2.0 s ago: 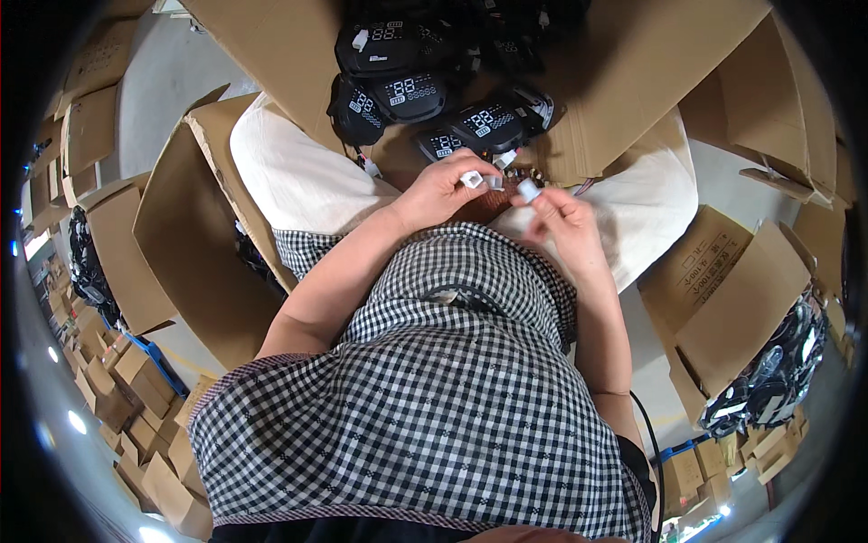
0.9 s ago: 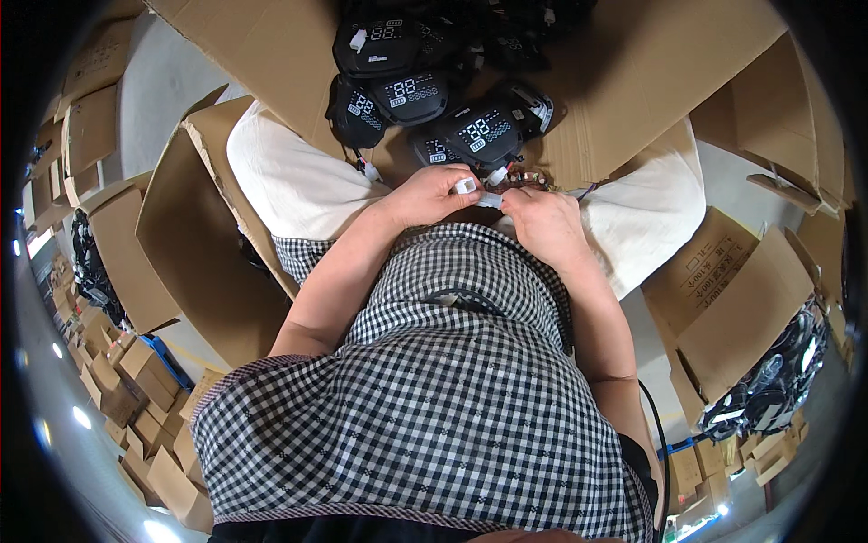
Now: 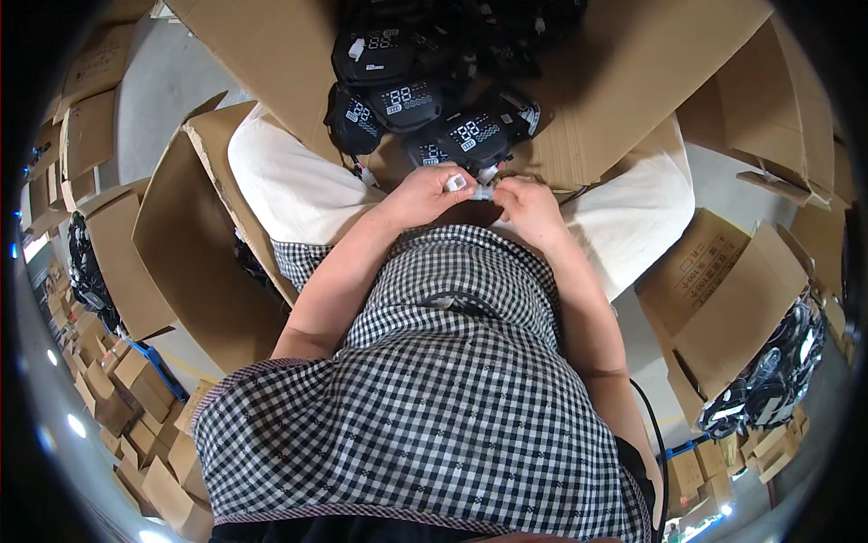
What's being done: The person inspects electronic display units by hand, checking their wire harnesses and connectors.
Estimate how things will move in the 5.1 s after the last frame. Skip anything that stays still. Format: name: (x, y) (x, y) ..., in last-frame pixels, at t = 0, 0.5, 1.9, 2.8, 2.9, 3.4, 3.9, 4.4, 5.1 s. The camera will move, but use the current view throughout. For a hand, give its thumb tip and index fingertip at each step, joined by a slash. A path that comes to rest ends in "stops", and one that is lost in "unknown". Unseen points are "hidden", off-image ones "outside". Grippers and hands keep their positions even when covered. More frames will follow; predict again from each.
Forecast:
white test plug with coloured wires: (484, 193) (558, 129) (480, 220) (522, 163) (519, 145) (448, 43) (573, 105) (503, 144) (444, 131)
black display unit with harness: (476, 136) (471, 125) (462, 162) hidden hidden hidden hidden hidden hidden
black display unit with harness: (517, 113) (525, 133) (509, 157) hidden hidden hidden hidden hidden hidden
black display unit with harness: (408, 105) (408, 105) (408, 105) (408, 105) (408, 105) (408, 105) (533, 107) (486, 136) (486, 136)
black display unit with harness: (376, 56) (376, 56) (376, 56) (376, 56) (376, 56) (395, 28) (484, 136) (454, 140) (410, 147)
left hand: (472, 194)/(473, 189) (448, 158)/(450, 141) (470, 224)/(469, 216) (270, 226)/(257, 221) (258, 195)/(242, 188) (384, 25)/(346, 7) (497, 93)/(488, 78) (458, 172)/(456, 150) (409, 182)/(405, 170)
right hand: (498, 193)/(497, 197) (552, 141)/(548, 142) (501, 226)/(504, 221) (530, 172)/(534, 172) (525, 152)/(525, 157) (446, 52)/(444, 49) (570, 104)/(560, 100) (510, 153)/(510, 150) (451, 137)/(450, 149)

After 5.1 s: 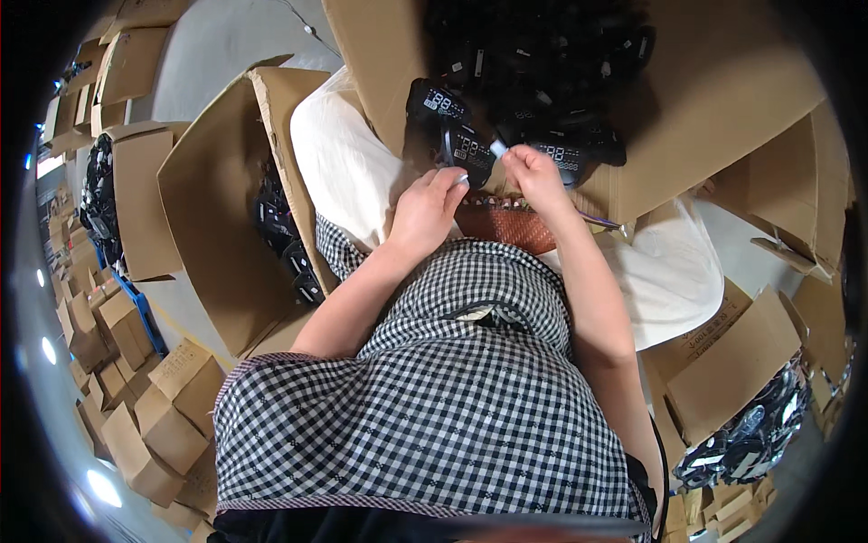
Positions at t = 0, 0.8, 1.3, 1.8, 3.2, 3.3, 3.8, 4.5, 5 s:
white test plug with coloured wires: (499, 148) (505, 166) (521, 162) (523, 178) (535, 96) (508, 93) (562, 135) (542, 199) (516, 238)
black display unit with harness: (437, 106) (437, 106) (444, 117) (465, 148) (496, 162) (515, 157) (497, 156) (473, 155) (470, 161)
black display unit with harness: (468, 155) (447, 146) (389, 161) (395, 186) (425, 217) (429, 214) (400, 196) stops
black display unit with harness: hidden hidden hidden hidden hidden hidden (522, 114) (523, 192) (520, 199)
left hand: (459, 187)/(458, 175) (448, 186)/(448, 163) (451, 181)/(455, 172) (504, 195)/(503, 178) (539, 227)/(526, 215) (546, 221)/(531, 206) (454, 125)/(464, 135) (509, 211)/(516, 196) (498, 241)/(505, 228)
right hand: (505, 155)/(500, 166) (509, 174)/(508, 184) (528, 168)/(528, 183) (532, 179)/(533, 187) (536, 99)/(537, 102) (510, 93)/(515, 99) (565, 143)/(570, 138) (551, 202)/(554, 208) (522, 241)/(529, 255)

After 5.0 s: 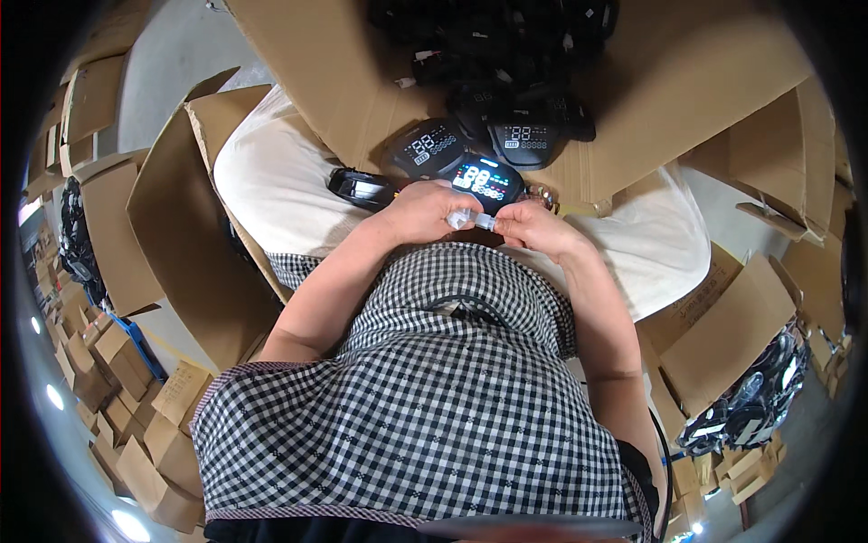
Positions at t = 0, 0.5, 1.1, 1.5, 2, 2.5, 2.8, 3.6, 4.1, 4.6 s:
white test plug with coloured wires: (486, 221) (541, 133) (521, 203) (550, 138) (523, 166) (485, 176) (469, 168) (552, 114) (512, 112) (525, 119)
black display unit with harness: (429, 148) (431, 129) (425, 126) (421, 124) (416, 122) (434, 129) (433, 123) hidden hidden hidden
black display unit with harness: (523, 141) (524, 141) (466, 197) (506, 134) (511, 163) (497, 208) (498, 206) (260, 118) (232, 207) hidden
black display unit with harness: (486, 181) (486, 166) (478, 147) (471, 134) (463, 116) (487, 140) (487, 141) hidden hidden hidden
black display unit with harness: hidden hidden hidden hidden hidden hidden hidden (487, 112) (487, 112) (485, 129)
left hand: (467, 227)/(473, 212) (467, 157)/(462, 152) (460, 117)/(466, 124) (436, 111)/(426, 107) (469, 158)/(474, 153) (472, 175)/(470, 177) (466, 160)/(466, 160) (147, 209)/(155, 175) (262, 234)/(258, 236) (398, 126)/(407, 117)
right hand: (492, 224)/(500, 237) (542, 136)/(539, 137) (524, 210)/(526, 205) (551, 148)/(543, 147) (536, 171)/(544, 167) (511, 180)/(509, 178) (489, 170)/(481, 165) (550, 118)/(547, 124) (494, 106)/(501, 115) (523, 126)/(517, 123)

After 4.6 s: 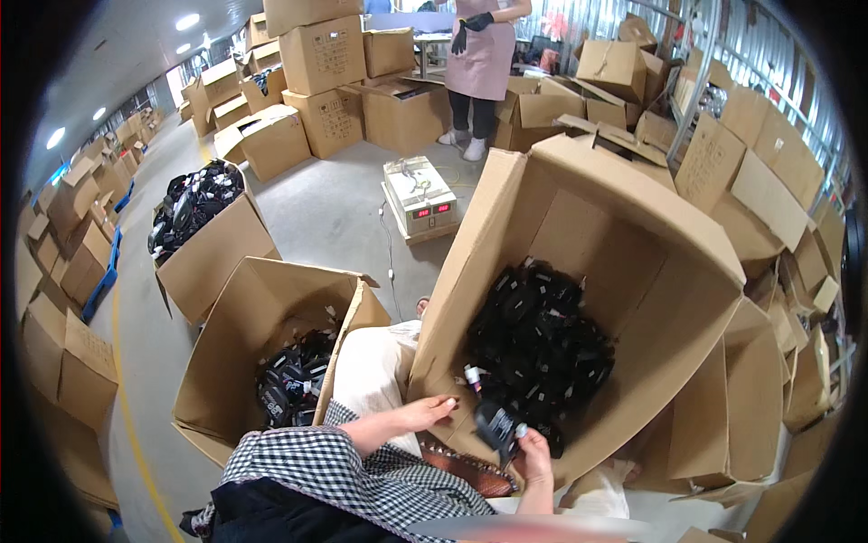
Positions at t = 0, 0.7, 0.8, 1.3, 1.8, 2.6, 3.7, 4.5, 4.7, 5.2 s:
white test plug with coloured wires: (522, 430) (491, 433) (487, 438) (467, 469) (449, 481) (536, 436) (513, 452) (458, 473) (450, 470) (498, 414)
black display unit with harness: (496, 426) (476, 459) (476, 461) (475, 448) (466, 452) (459, 426) (453, 419) (441, 420) (441, 418) (463, 419)
black display unit with harness: (549, 441) (549, 441) (549, 441) (549, 441) (549, 441) (535, 424) (494, 439) (483, 425) (486, 421) (490, 413)
left hand: (448, 399)/(453, 398) (480, 431)/(486, 429) (482, 438)/(483, 437) (463, 467)/(461, 464) (443, 486)/(444, 477) (459, 430)/(458, 433) (461, 457)/(473, 449) (442, 469)/(445, 463) (445, 465)/(444, 454) (463, 439)/(466, 434)
right hand: (519, 434)/(516, 431) (497, 435)/(496, 438) (493, 441)/(495, 442) (468, 472)/(470, 479) (459, 484)/(457, 486) (534, 443)/(530, 444) (515, 456)/(508, 459) (463, 477)/(459, 485) (463, 473)/(461, 480) (493, 415)/(490, 416)

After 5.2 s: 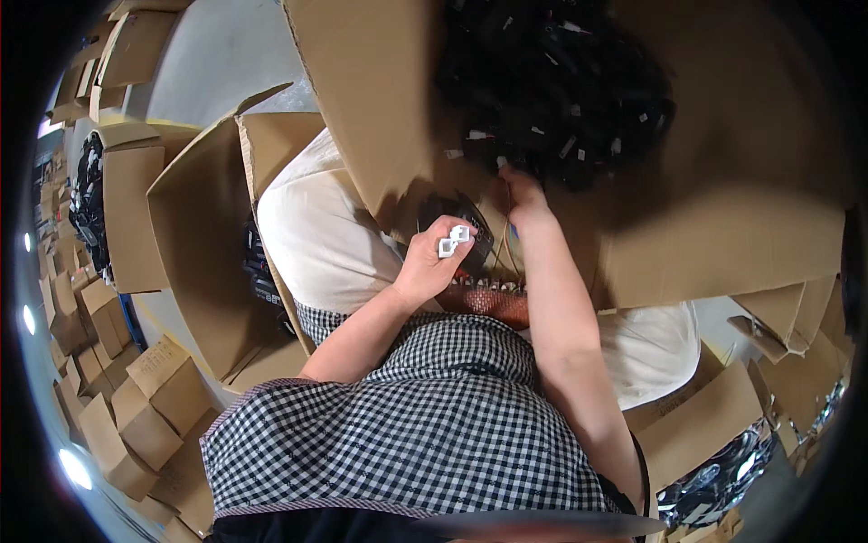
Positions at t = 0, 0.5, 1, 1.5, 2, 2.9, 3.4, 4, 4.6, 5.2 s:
white test plug with coloured wires: (502, 163) (535, 168) (541, 220) (483, 258) (462, 280) (568, 141) (530, 198) (484, 251) (477, 267) (575, 166)
black display unit with harness: (448, 220) (432, 205) (455, 198) (443, 204) (431, 209) hidden hidden hidden hidden hidden
black display unit with harness: (472, 242) (461, 220) (472, 231) (470, 218) (475, 213) hidden hidden hidden hidden hidden
black display unit with harness: hidden (517, 168) (514, 218) (498, 210) (496, 219) (219, 245) hidden hidden hidden hidden
black display unit with harness: hidden hidden hidden hidden hidden hidden (518, 185) (471, 209) (467, 216) (469, 218)
left hand: (461, 241)/(462, 232) (465, 222)/(462, 223) (471, 212)/(477, 193) (475, 269)/(479, 248) (456, 294)/(456, 274) (200, 270)/(196, 265) (407, 204)/(395, 156) (467, 260)/(469, 243) (461, 279)/(462, 261) (473, 255)/(465, 247)
right hand: (496, 167)/(493, 167) (536, 172)/(536, 172) (545, 227)/(537, 227) (489, 261)/(488, 270) (464, 284)/(466, 293) (565, 141)/(562, 142) (535, 210)/(539, 202) (494, 252)/(491, 263) (490, 257)/(493, 269) (571, 171)/(568, 176)

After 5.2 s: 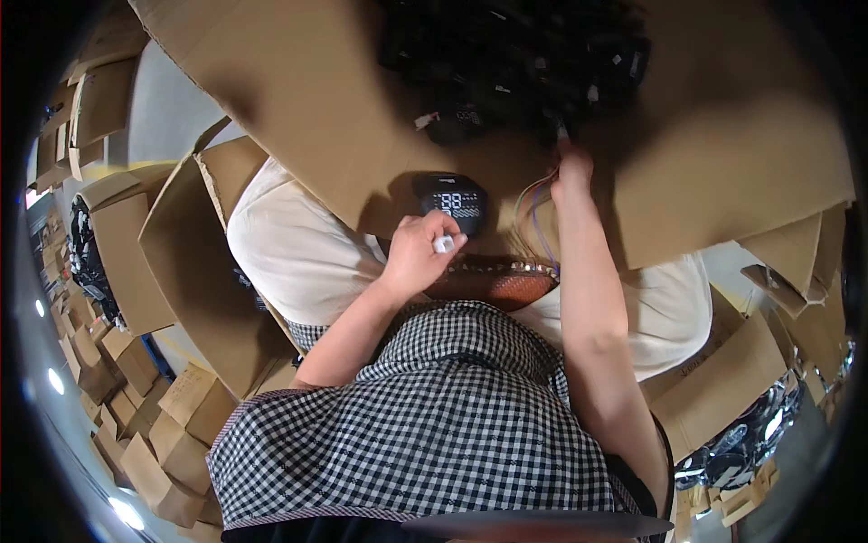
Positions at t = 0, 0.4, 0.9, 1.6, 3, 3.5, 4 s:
white test plug with coloured wires: (563, 133) (538, 204) (517, 194) (479, 242) (480, 222) (489, 220) (462, 239)
black display unit with harness: (452, 202) (448, 182) (439, 173) (432, 185) (426, 179) (423, 179) (393, 182)
black display unit with harness: (549, 119) (507, 190) (499, 188) (490, 197) (459, 177) (457, 184) (434, 187)
black display unit with harness: hidden hidden hidden hidden (503, 182) (496, 188) (485, 185)
left hand: (461, 240)/(452, 233) (426, 172)/(436, 163) (471, 217)/(472, 197) (468, 249)/(470, 238) (467, 227)/(473, 201) (466, 227)/(466, 214) (450, 246)/(458, 229)
right hand: (560, 139)/(557, 144) (546, 206)/(541, 214) (518, 202)/(515, 211) (484, 241)/(486, 244) (489, 225)/(489, 222) (498, 224)/(499, 231) (471, 240)/(473, 254)

